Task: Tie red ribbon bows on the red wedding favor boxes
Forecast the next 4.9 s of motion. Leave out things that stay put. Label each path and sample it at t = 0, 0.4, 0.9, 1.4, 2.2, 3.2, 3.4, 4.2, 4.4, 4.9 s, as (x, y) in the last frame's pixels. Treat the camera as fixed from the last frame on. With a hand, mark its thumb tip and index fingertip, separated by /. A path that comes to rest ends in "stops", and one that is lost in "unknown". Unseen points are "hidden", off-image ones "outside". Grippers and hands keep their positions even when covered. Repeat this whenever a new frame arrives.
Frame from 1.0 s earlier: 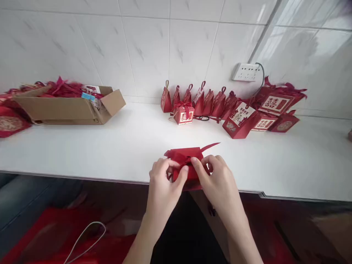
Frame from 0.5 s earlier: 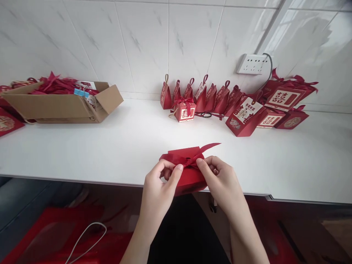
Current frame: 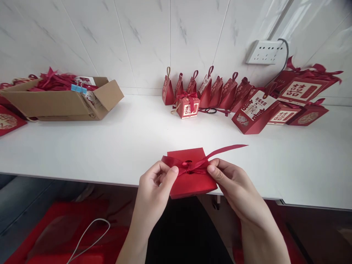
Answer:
left hand: (177, 166)/(169, 183) (173, 167)/(164, 184) (183, 169)/(183, 164) (187, 161)/(191, 161) (166, 166)/(161, 171) (170, 167)/(169, 185) (167, 169)/(168, 184) (189, 134)/(184, 133) (161, 135)/(162, 134) (180, 187)/(191, 176)
right hand: (208, 163)/(208, 174) (209, 163)/(211, 175) (212, 158)/(210, 156) (186, 143)/(201, 152) (204, 163)/(217, 183) (211, 166)/(221, 185) (211, 165)/(221, 184) (225, 178)/(218, 187) (230, 188)/(224, 196) (204, 190)/(207, 167)

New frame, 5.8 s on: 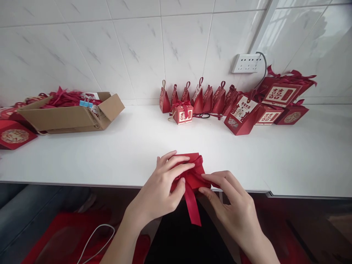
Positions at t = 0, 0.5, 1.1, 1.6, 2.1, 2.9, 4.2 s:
left hand: (181, 178)/(196, 167) (183, 175)/(198, 164) (183, 176)/(196, 165) (194, 187)/(203, 168) (177, 166)/(174, 166) (173, 159)/(173, 171) (171, 156)/(173, 164)
right hand: (205, 186)/(201, 177) (208, 188)/(199, 190) (211, 197)/(203, 201) (198, 151)/(202, 155) (195, 154)/(200, 161) (180, 174)/(187, 178) (190, 190)/(177, 180)

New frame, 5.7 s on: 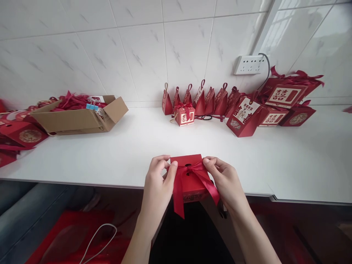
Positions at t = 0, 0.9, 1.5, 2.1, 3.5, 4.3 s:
left hand: (174, 161)/(173, 174) (176, 160)/(173, 173) (183, 168)/(191, 172) (184, 169)/(195, 168) (184, 170)/(199, 170) (184, 167)/(198, 167)
right hand: (203, 157)/(202, 169) (189, 191)/(181, 180) (192, 196)/(183, 176) (206, 164)/(207, 171) (212, 173)/(207, 167) (215, 178)/(233, 208)

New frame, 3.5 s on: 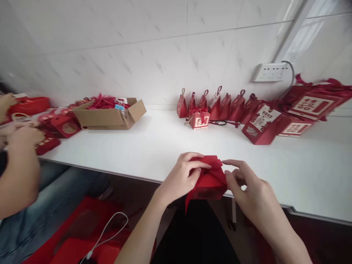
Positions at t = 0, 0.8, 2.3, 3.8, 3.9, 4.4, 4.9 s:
red favor box with ribbon bow: (207, 177) (207, 177) (208, 176) (204, 175) (203, 174) (208, 175) (220, 161)
left hand: (199, 168)/(213, 169) (199, 166)/(212, 167) (195, 160)/(187, 172) (192, 158)/(184, 172) (192, 158)/(184, 172) (199, 169)/(192, 174) (205, 167)/(194, 179)
right hand: (227, 173)/(222, 168) (230, 178)/(247, 209) (219, 158)/(223, 170) (208, 182)/(198, 179) (209, 182)/(198, 181) (213, 190)/(217, 149) (219, 175)/(239, 145)

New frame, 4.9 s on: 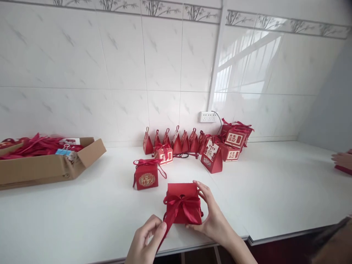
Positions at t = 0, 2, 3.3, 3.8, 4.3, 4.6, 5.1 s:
red favor box with ribbon bow: (146, 175) (146, 175) (146, 175) (146, 175) (146, 175) (146, 175) (158, 174)
left hand: (167, 220)/(157, 241) outside outside outside (178, 172)/(176, 160) (134, 165)/(131, 162) (154, 175)/(151, 167)

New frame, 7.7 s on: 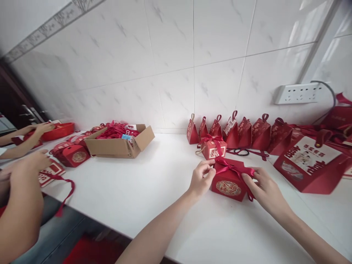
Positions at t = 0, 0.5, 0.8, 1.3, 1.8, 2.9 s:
red favor box with ribbon bow: (230, 180) (229, 174) stops
left hand: (213, 169)/(211, 176) (220, 174)/(214, 181) (223, 179)/(219, 184) (225, 180)/(222, 186) (223, 181)/(218, 188) (218, 179)/(211, 185)
right hand: (241, 171)/(240, 179) (242, 168)/(238, 174) (242, 169)/(237, 173) (241, 169)/(238, 175) (240, 168)/(236, 174) (235, 176)/(256, 190)

